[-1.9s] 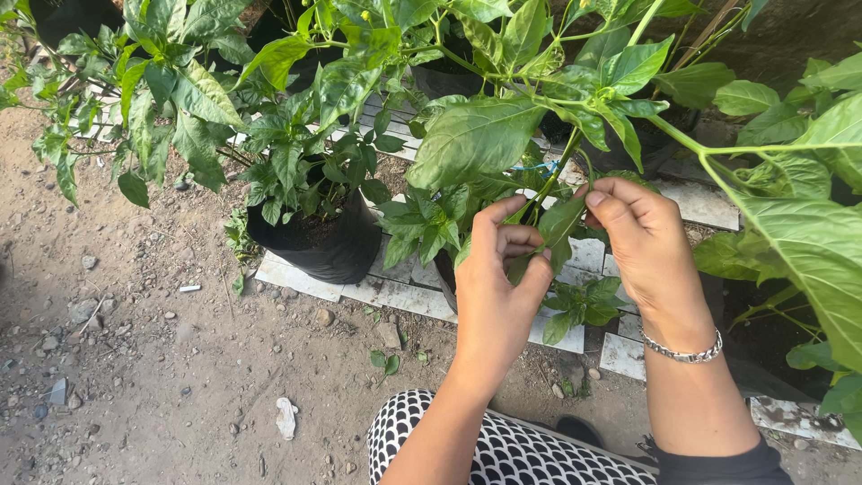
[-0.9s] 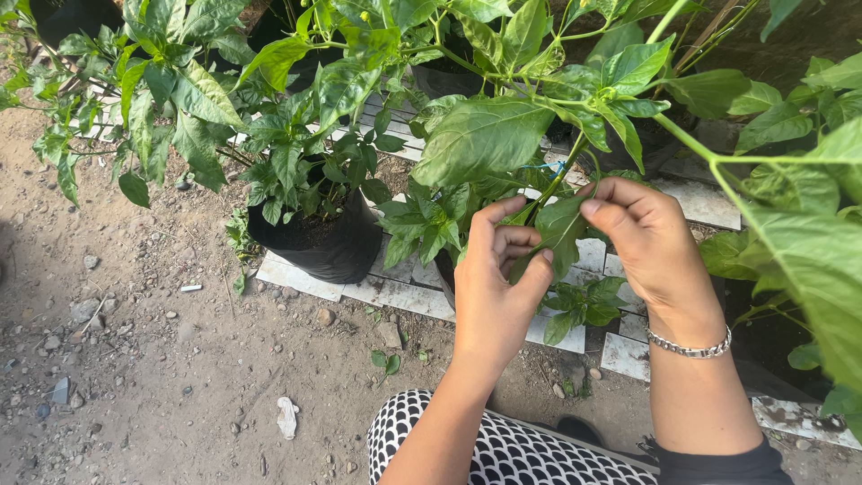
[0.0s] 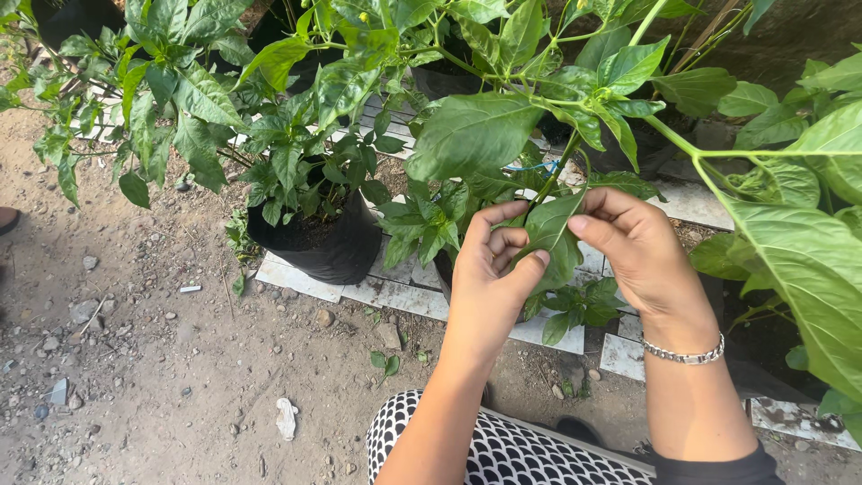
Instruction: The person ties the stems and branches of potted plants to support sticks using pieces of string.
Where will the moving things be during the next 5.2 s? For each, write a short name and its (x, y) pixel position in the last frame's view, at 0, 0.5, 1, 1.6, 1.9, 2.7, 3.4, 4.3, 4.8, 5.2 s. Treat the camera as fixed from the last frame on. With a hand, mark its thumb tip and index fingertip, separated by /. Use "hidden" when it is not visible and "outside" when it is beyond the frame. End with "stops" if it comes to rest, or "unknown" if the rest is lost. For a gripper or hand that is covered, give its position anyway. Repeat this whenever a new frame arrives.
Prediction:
left hand: (545, 257)/(523, 207) (558, 229)/(549, 211) (539, 220)/(535, 187) (545, 234)/(528, 193) (547, 235)/(537, 197) (549, 259)/(523, 196) (561, 274)/(534, 202) (573, 276)/(541, 194) stops
right hand: (580, 220)/(570, 210) (570, 226)/(569, 215) (581, 219)/(572, 210) (561, 247)/(558, 222) (561, 242)/(565, 225) (577, 243)/(571, 222) (597, 260)/(615, 240) (592, 268)/(596, 257) stops

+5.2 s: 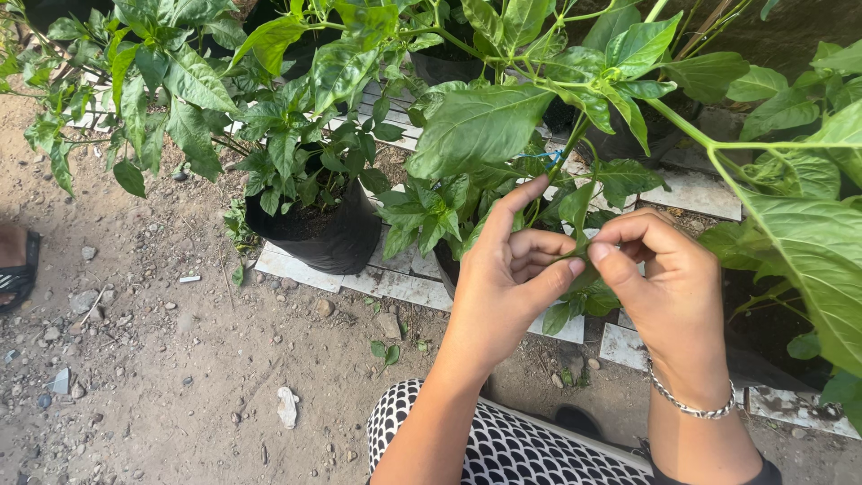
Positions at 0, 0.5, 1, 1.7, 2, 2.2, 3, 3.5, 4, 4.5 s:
left hand: (578, 267)/(543, 181) (567, 264)/(539, 185) (553, 251)/(556, 229) (555, 251)/(550, 252) (554, 252)/(550, 252) (556, 251)/(549, 255) (555, 255)/(547, 250) (558, 254)/(543, 248) (540, 238)/(546, 235) (536, 238)/(544, 234)
right hand: (594, 252)/(599, 246) (616, 227)/(607, 233) (594, 231)/(594, 214) (593, 210)/(590, 196) (601, 198)/(596, 196) (611, 189)/(600, 191) (607, 193)/(599, 187) (600, 199)/(598, 193) (613, 192)/(588, 186) (590, 202)/(581, 196)

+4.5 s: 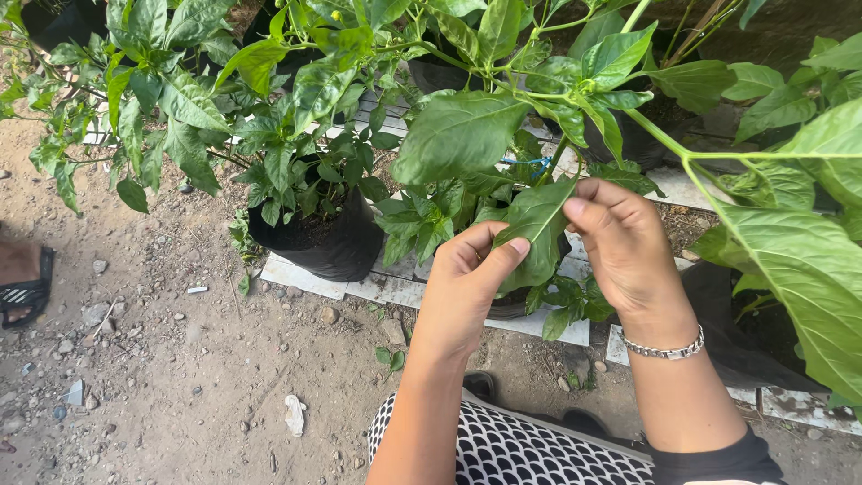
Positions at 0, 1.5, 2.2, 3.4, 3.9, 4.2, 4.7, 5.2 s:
tall broad-leaved chili plant: (558, 154) (554, 151) (551, 147) (550, 141) (551, 139) (546, 140) (549, 143) (549, 130)
left hand: (520, 245)/(529, 240) (538, 257)/(527, 250) (521, 244)/(518, 242) (522, 239)/(516, 239) (532, 239)/(527, 236) (537, 244)/(530, 239) (471, 169)/(448, 139) (459, 125)/(459, 92)
right hand: (574, 206)/(565, 200) (629, 109)/(604, 58) (639, 95)/(610, 65) (634, 139)/(613, 119) (693, 97)/(721, 73) (641, 58)/(663, 24) (683, 57)/(678, 44) (689, 70)/(673, 62)

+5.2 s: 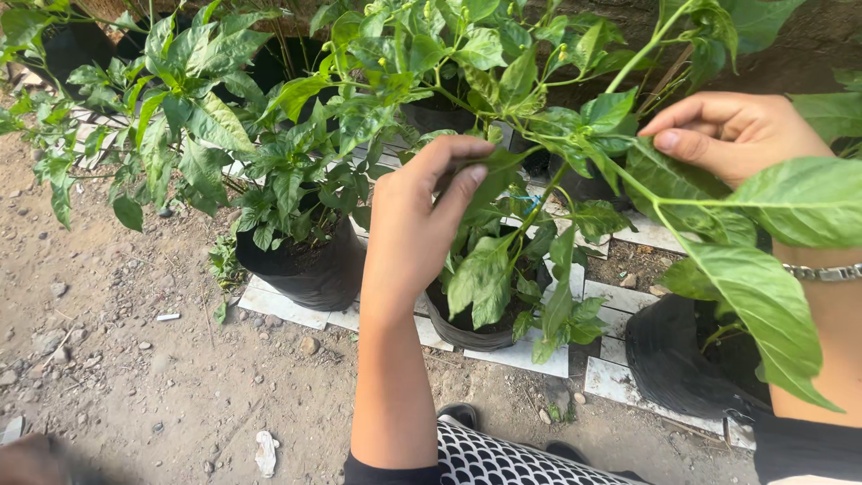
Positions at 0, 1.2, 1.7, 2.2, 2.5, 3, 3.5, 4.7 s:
tall broad-leaved chili plant: (552, 183) (549, 180) (536, 185) (534, 194) (537, 195) (530, 197) (534, 198) (560, 181)
left hand: (481, 176)/(482, 148) (461, 165)/(475, 148) (459, 173)/(473, 162) (465, 173)/(474, 166) (468, 177)/(477, 169) (469, 176)/(478, 168) (470, 177)/(479, 170) (473, 176)/(481, 154)
right hand: (666, 141)/(652, 133) (593, 273)/(590, 277) (517, 161)/(510, 134) (512, 178)/(516, 172) (528, 171)/(520, 167) (516, 165)/(519, 166) (537, 154)/(516, 159) (631, 209)/(624, 189)

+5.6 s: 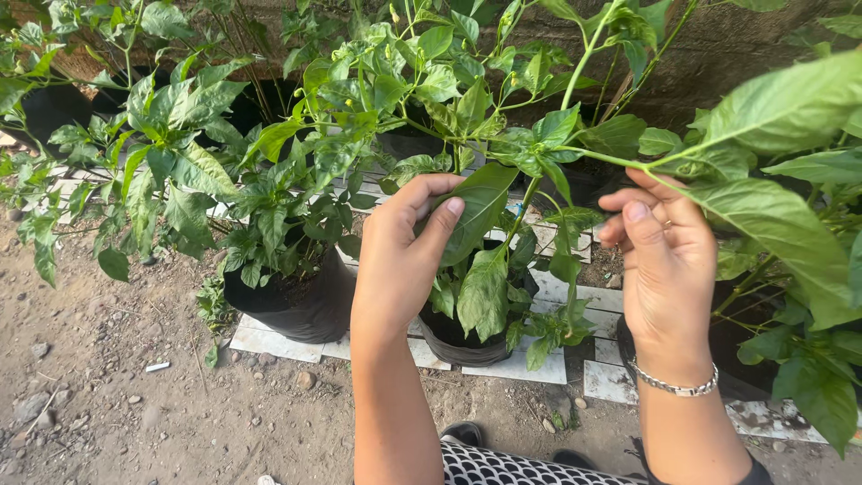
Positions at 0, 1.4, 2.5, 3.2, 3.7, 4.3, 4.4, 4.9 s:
left hand: (462, 202)/(466, 185) (483, 211)/(484, 191) (639, 41)/(636, 24) (597, 34)/(602, 20) (560, 24)/(574, 36) (545, 47)/(564, 42) (547, 50)/(567, 45) (547, 56)/(563, 57)
right hand: (633, 207)/(630, 178) (591, 163)/(616, 129) (615, 150)/(628, 124) (623, 77)/(624, 56) (610, 73)/(614, 57) (614, 100)/(623, 74) (630, 99)/(638, 70) (693, 131)/(724, 89)

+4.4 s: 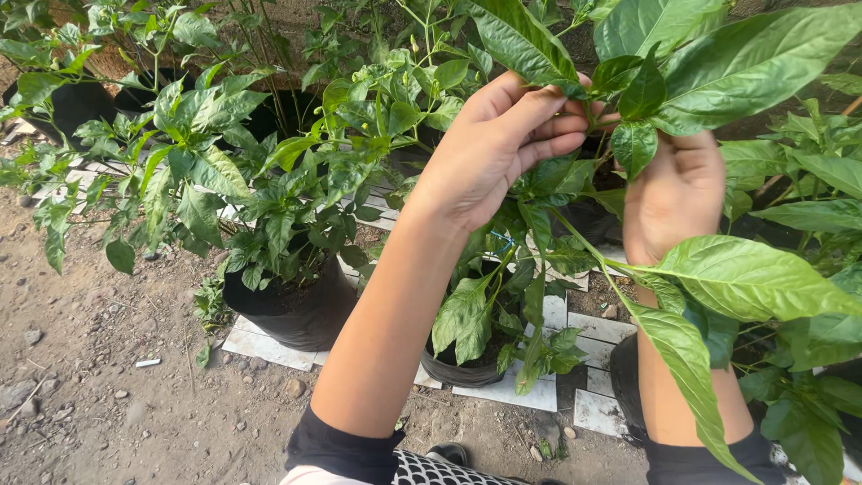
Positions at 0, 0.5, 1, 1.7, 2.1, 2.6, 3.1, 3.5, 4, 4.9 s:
tall broad-leaved chili plant: (523, 224) (524, 231) (516, 227) (541, 227) (543, 229) (547, 234) (542, 239) (531, 230) (526, 214) (525, 215)
left hand: (553, 88)/(572, 83) (552, 94)/(568, 95) (553, 83)/(569, 90) (562, 91)/(575, 90) (536, 87)/(547, 92) (532, 92)/(544, 93) (616, 141)/(588, 101) (566, 113)/(551, 90) (557, 68)/(559, 65) (551, 58)/(553, 74)
right hand: (632, 138)/(640, 111) (688, 176)/(719, 137) (627, 130)/(665, 120) (624, 137)/(645, 98) (626, 147)/(649, 97) (613, 143)/(639, 103) (638, 130)/(637, 107) (685, 132)/(676, 84) (686, 102)/outside (640, 63)/(620, 59)

